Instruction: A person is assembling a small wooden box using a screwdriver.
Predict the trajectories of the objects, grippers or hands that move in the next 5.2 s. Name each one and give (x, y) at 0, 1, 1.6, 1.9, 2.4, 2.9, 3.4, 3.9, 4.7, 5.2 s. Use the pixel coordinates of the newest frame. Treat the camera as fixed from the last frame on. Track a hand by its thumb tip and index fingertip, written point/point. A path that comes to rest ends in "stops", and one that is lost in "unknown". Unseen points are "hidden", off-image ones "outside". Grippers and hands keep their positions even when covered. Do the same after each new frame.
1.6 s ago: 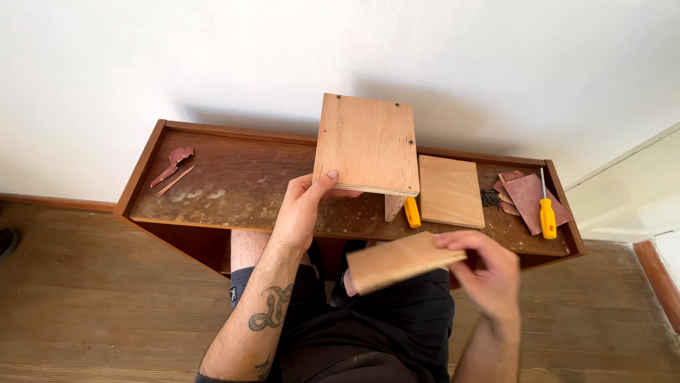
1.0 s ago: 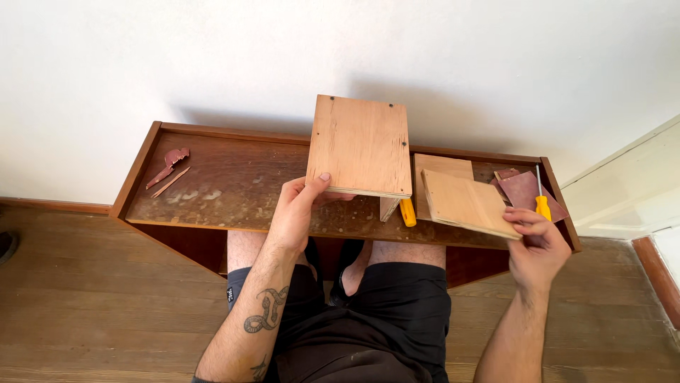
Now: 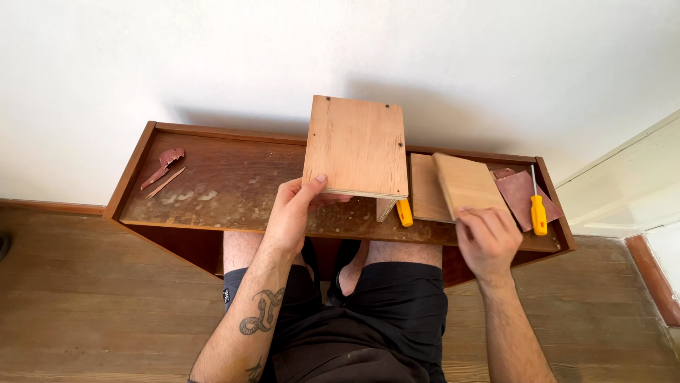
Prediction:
square plywood panel with drilled holes: (471, 191) (446, 187) (467, 175) (492, 173) (537, 166) (532, 171) (497, 170) (455, 187) (453, 184) (493, 175)
right hand: (466, 212)/(460, 215) (424, 216)/(423, 208) (467, 185)/(470, 179) (537, 172)/(539, 164) (567, 207)/(564, 211) (561, 212)/(562, 220) (520, 201)/(533, 200) (446, 215)/(446, 212) (441, 216)/(444, 206) (517, 189)/(520, 179)

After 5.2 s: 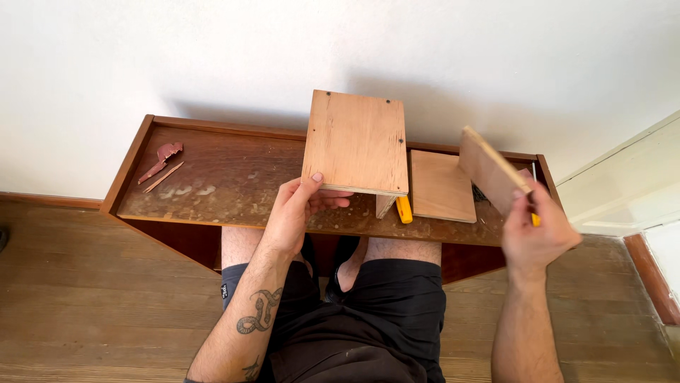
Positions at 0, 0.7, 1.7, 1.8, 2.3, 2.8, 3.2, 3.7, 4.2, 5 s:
partly assembled wooden box: (356, 144) (356, 143) (355, 144) (355, 143) (353, 143) (354, 142) (354, 142) (354, 142) (354, 142) (376, 138)
square plywood panel with drilled holes: (493, 172) (542, 185) (514, 184) (518, 181) (533, 174) (397, 282) (304, 265) (231, 194) (235, 181) (234, 184)
left hand: (319, 175)/(341, 183) (319, 174)/(341, 181) (318, 174)/(339, 182) (318, 175)/(338, 182) (324, 181)/(343, 196) (336, 294)/(351, 263) (290, 285)/(301, 275) (210, 193)/(211, 189) (215, 177)/(199, 167) (243, 216)/(239, 206)
right hand: (517, 187)/(519, 177) (583, 211)/(584, 215) (551, 207)/(551, 208) (556, 207)/(554, 210) (574, 216)/(571, 213) (461, 268)/(452, 252) (361, 264)/(361, 252) (393, 209)/(411, 201) (367, 193)/(411, 151) (411, 164)/(410, 179)

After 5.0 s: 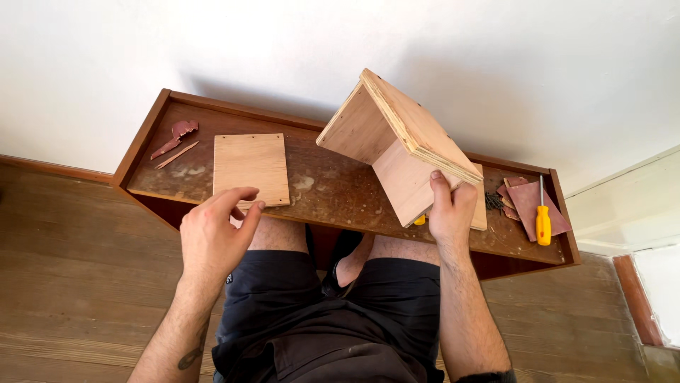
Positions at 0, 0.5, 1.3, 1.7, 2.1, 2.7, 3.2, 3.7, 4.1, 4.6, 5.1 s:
partly assembled wooden box: (402, 140) (393, 145) (371, 150) (367, 144) (367, 144) (368, 142) (369, 143) (369, 143) (360, 148) (345, 157) (344, 157)
square plywood panel with drilled holes: (251, 170) (251, 170) (251, 170) (251, 170) (249, 168) (237, 156) stops
left hand: (259, 206)/(256, 195) (324, 212)/(339, 176) (315, 185)/(323, 164) (310, 189)/(324, 170) (289, 193)/(291, 177) (313, 188)/(313, 157) (318, 175)/(325, 163) (312, 168)/(322, 162) (301, 178)/(312, 172) (285, 195)/(299, 186) (283, 196)/(296, 187)
right hand: (434, 170)/(431, 185) (418, 189)/(418, 205) (395, 198)/(416, 173) (390, 194)/(400, 197) (390, 191)/(412, 169) (391, 192)/(411, 170) (391, 191)/(413, 167) (383, 198)/(397, 189) (378, 200)/(391, 192) (378, 204)/(401, 165) (378, 204)/(399, 164)

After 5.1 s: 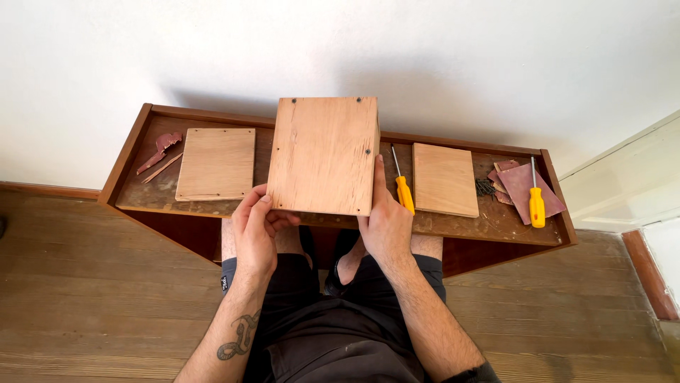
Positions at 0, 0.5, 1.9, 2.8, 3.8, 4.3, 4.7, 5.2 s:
partly assembled wooden box: (324, 155) (345, 141) stops
yellow-handled screwdriver: (402, 182) (402, 182) (402, 182) (404, 193) (459, 90) (450, 87) (426, 83) (428, 80)
left hand: (267, 200)/(279, 190) (284, 198)/(302, 191) (251, 187)/(240, 166) (314, 168)/(317, 154) (325, 168)/(341, 166) (322, 169)/(339, 170) (323, 169)/(341, 173) (329, 170)/(346, 179)
right hand: (363, 200)/(380, 158) (369, 195)/(377, 186) (371, 192)/(379, 198) (395, 212)/(411, 195) (490, 68)/(485, 59) (477, 62)/(470, 58) (447, 56)/(447, 29) (444, 43)/(445, 28)

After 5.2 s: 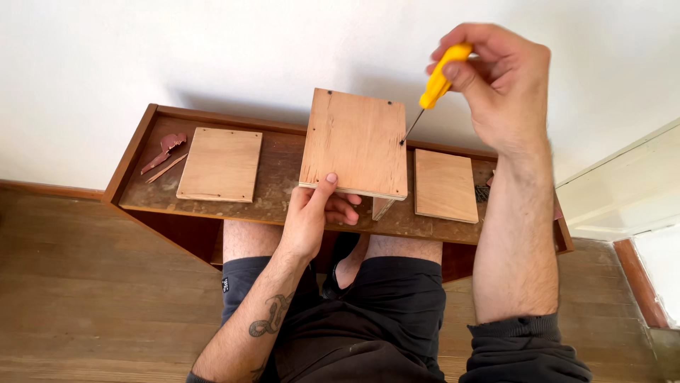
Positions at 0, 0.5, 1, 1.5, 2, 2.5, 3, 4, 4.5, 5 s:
yellow-handled screwdriver: (435, 89) (450, 88) (440, 89) (430, 107) (429, 88) (435, 92) (444, 102) (434, 84) (431, 96) (438, 95)
right hand: (451, 55)/(453, 41) (468, 49)/(468, 34) (472, 42)/(447, 41) (465, 55)/(466, 70) (447, 31)/(426, 45) (442, 42)/(438, 69) (478, 35)/(453, 48) (449, 24)/(441, 46) (462, 29)/(462, 58) (482, 33)/(446, 57)

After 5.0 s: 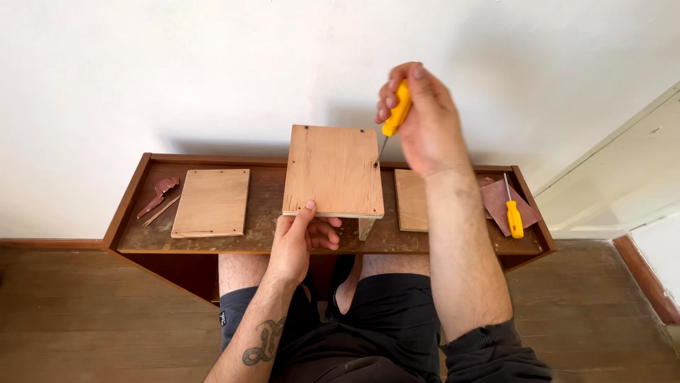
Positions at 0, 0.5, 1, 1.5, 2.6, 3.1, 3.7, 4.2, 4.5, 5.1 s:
yellow-handled screwdriver: (393, 119) (390, 110) (394, 112) (381, 119) (391, 110) (393, 108) (379, 133) (383, 121) (383, 115) (392, 120)
left hand: (312, 203)/(331, 209) (312, 203)/(331, 207) (312, 204)/(332, 212) (312, 203)/(331, 209) (310, 204)/(327, 200) (332, 220)/(355, 266) (402, 66)/(432, 36) (414, 89)/(432, 82) (418, 94)/(424, 77) (403, 83)/(441, 66)
right hand: (415, 65)/(390, 87) (412, 61)/(397, 78) (410, 52)/(383, 79) (389, 66)/(367, 87) (401, 63)/(388, 82) (423, 50)/(390, 95) (403, 77)/(394, 100) (372, 187)/(391, 150) (346, 213)/(389, 174) (356, 209)/(354, 191)

